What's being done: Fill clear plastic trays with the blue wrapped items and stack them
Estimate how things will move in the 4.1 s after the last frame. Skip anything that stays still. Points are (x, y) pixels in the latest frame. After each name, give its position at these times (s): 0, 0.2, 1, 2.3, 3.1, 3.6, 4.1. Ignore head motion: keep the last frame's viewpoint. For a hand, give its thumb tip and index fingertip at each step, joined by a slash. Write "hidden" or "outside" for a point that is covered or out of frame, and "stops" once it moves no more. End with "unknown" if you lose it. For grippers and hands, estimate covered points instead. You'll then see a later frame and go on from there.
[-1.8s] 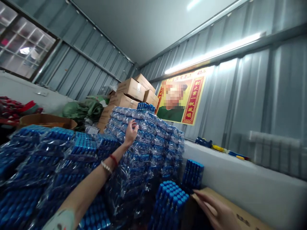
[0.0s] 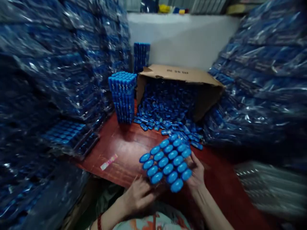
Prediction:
nearly full clear tray of blue items: (166, 163) (174, 191) (136, 132) stops
partly filled clear plastic tray: (176, 140) (176, 140) (166, 156) (165, 160) (165, 160) (165, 158) (166, 156)
blue wrapped item: hidden hidden hidden (151, 142) (152, 146) (163, 159) (164, 157)
blue wrapped item: hidden hidden hidden (187, 154) (187, 156) (170, 162) (172, 158)
right hand: (186, 151)/(181, 152) (201, 185)/(195, 180) (175, 153)/(168, 148) (187, 152)/(187, 152) (189, 156)/(190, 155) (175, 168)/(169, 162) (172, 163)/(168, 157)

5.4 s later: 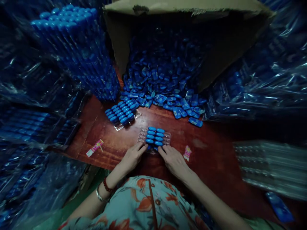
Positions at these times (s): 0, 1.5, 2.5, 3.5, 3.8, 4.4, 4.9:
blue wrapped item: hidden (146, 119) (298, 211) hidden hidden hidden hidden
blue wrapped item: hidden (176, 137) (181, 139) (178, 138) (176, 140) (174, 150) (176, 151)
blue wrapped item: hidden hidden hidden (154, 109) (130, 138) (125, 140) (120, 149)
left hand: (143, 150)/(149, 146) (149, 119)/(150, 119) (136, 126)/(135, 124) (157, 114)/(159, 100) (136, 141)/(130, 126) (130, 143)/(124, 136) (122, 145)/(122, 136)
right hand: (165, 152)/(157, 149) (173, 133)/(176, 125) (294, 204)/outside (175, 139)/(178, 134) (176, 145)/(178, 138) (175, 152)/(176, 149) (175, 155)/(177, 148)

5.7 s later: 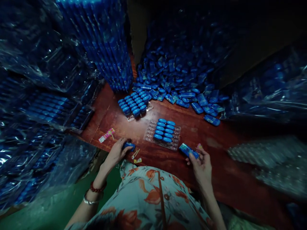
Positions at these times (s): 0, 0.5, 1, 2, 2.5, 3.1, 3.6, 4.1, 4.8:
blue wrapped item: (189, 151) (166, 147) (168, 146) (170, 143) stops
blue wrapped item: (129, 146) (140, 146) (160, 144) stops
blue wrapped item: hidden hidden hidden hidden hidden hidden (126, 118) (124, 116) (126, 108)
blue wrapped item: hidden hidden hidden hidden (167, 97) (172, 106) (153, 100) (148, 104) (148, 105)
left hand: (132, 146)/(132, 140) (138, 148)/(140, 142) (156, 147)/(159, 144) (126, 122)/(126, 117) (161, 97)/(164, 94) (165, 103)/(168, 101) (128, 120)/(126, 117) (122, 119)/(124, 114) (125, 112)/(131, 109)
right hand: (190, 153)/(194, 149) (174, 152)/(166, 145) (172, 150)/(163, 144) (171, 132)/(168, 123) (169, 99)/(166, 93) (168, 109)/(171, 104) (155, 100)/(153, 97) (153, 106)/(147, 105) (152, 109)/(147, 110)

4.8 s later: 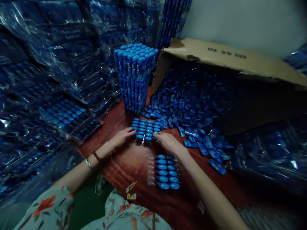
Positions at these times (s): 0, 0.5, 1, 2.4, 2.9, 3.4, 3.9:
nearly full clear tray of blue items: (146, 130) (146, 131) (153, 138) (150, 135) stops
blue wrapped item: hidden hidden hidden (127, 146) (139, 146) (138, 145) (137, 142)
blue wrapped item: hidden hidden (168, 130) (172, 145) (166, 140) (163, 140) (162, 142)
left hand: (133, 135)/(140, 133) (134, 130)/(137, 123) (147, 133)/(147, 125) (129, 151)/(131, 144) (136, 149)/(138, 144) (133, 150)/(139, 145) (132, 146)/(138, 142)
right hand: (160, 139)/(154, 138) (163, 136)/(160, 129) (166, 132)/(166, 131) (175, 141)/(174, 140) (170, 142)/(167, 138) (166, 142)/(161, 136) (163, 145)/(159, 144)

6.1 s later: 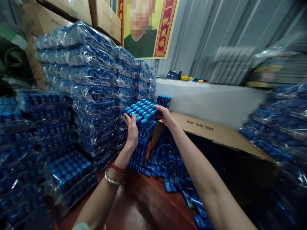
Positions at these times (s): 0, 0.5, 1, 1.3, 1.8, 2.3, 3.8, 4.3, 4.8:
blue wrapped item: hidden hidden hidden hidden (171, 187) (170, 195) (167, 229) outside (170, 225)
blue wrapped item: hidden hidden hidden hidden (206, 224) outside outside outside outside
left hand: (133, 114)/(125, 113) (131, 118)/(122, 115) (127, 125)/(122, 119) (134, 207)/(135, 198) (163, 225)/(163, 214) (171, 198)/(170, 189) (163, 229)/(163, 220) outside (167, 229)/outside

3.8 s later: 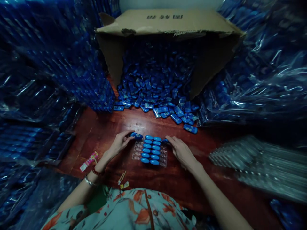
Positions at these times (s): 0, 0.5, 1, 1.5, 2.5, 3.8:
partly filled clear plastic tray: (150, 151) (150, 152) (150, 145) (149, 147) (146, 146) (146, 146)
blue wrapped item: (166, 141) (164, 141) (162, 135) stops
blue wrapped item: hidden hidden hidden hidden (143, 110) (120, 137)
blue wrapped item: hidden hidden hidden hidden (162, 115) (175, 152)
left hand: (135, 137)/(135, 132) (136, 141)/(141, 140) (138, 135)/(141, 136) (137, 133)/(139, 132) (145, 112)/(145, 107) (119, 139)/(121, 135)
right hand: (174, 145)/(165, 137) (169, 143)/(160, 139) (165, 136)/(159, 132) (165, 135)/(157, 133) (163, 116)/(159, 112) (176, 156)/(176, 153)

